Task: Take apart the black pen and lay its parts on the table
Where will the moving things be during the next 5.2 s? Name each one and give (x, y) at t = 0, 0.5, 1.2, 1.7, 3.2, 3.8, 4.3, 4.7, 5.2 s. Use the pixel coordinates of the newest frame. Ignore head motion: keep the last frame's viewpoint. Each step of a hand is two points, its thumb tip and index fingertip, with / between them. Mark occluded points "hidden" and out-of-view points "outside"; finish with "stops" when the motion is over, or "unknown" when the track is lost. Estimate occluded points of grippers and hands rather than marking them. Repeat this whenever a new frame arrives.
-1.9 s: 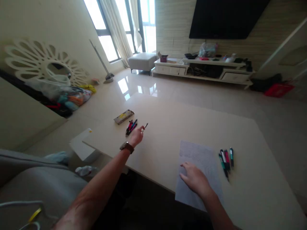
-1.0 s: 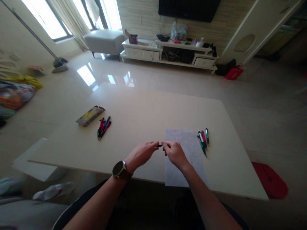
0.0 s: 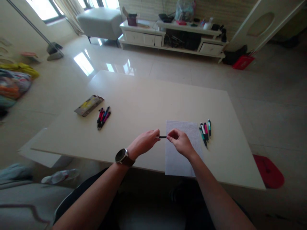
black pen (grip section): (163, 137) (163, 136) (164, 135) (166, 136) (172, 133) (180, 130) stops
white pen barrel with black clicker: hidden hidden hidden hidden hidden hidden (132, 130) (131, 132) (128, 135)
left hand: (160, 139)/(158, 139) (160, 138)/(158, 138) (161, 138)/(160, 138) (162, 137)/(160, 137) (164, 135)/(161, 135) (146, 131)/(147, 133) (132, 133)/(133, 130) (147, 134)/(147, 131) (160, 136)/(160, 137)
right hand: (167, 137)/(168, 138) (168, 135)/(168, 136) (169, 134)/(170, 135) (169, 134)/(171, 134) (168, 131)/(167, 132) (175, 128)/(176, 129) (173, 129)/(175, 130) (172, 130)/(174, 130) (175, 128)/(176, 130)

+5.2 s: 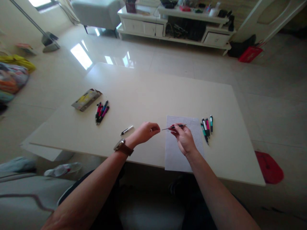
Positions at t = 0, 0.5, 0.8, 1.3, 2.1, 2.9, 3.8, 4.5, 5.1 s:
black pen (grip section): (181, 126) (182, 128) (184, 128) (174, 132) (174, 133) hidden (166, 133) (163, 131) (160, 133)
thin ink refill: (167, 128) (168, 128) (171, 126) (163, 133) hidden (137, 132) stops
small pen spring: hidden hidden hidden hidden hidden (142, 121) (137, 126) stops
left hand: (160, 131)/(160, 133) (159, 131)/(159, 132) (154, 130)/(153, 132) (159, 136)/(159, 138) (157, 135)/(157, 132) (141, 122)/(140, 124) (165, 134)/(165, 133) (163, 130)/(159, 137) (165, 135)/(166, 133)
right hand: (176, 124)/(177, 126) (174, 125)/(177, 127) (175, 124)/(177, 127) (167, 130)/(169, 133) (167, 132)/(168, 133) (173, 127)/(169, 131) (170, 127)/(171, 136) (168, 129)/(169, 132) (167, 131)/(167, 133)

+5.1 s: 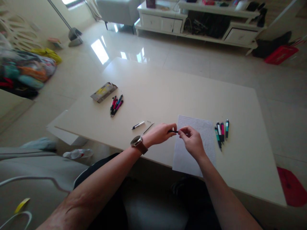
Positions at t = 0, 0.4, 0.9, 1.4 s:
black pen (grip section): (173, 132) (148, 123) (145, 124) (141, 126)
left hand: (177, 134)/(177, 133) (149, 125)/(149, 126) (148, 126)/(147, 126) (176, 136)/(175, 135)

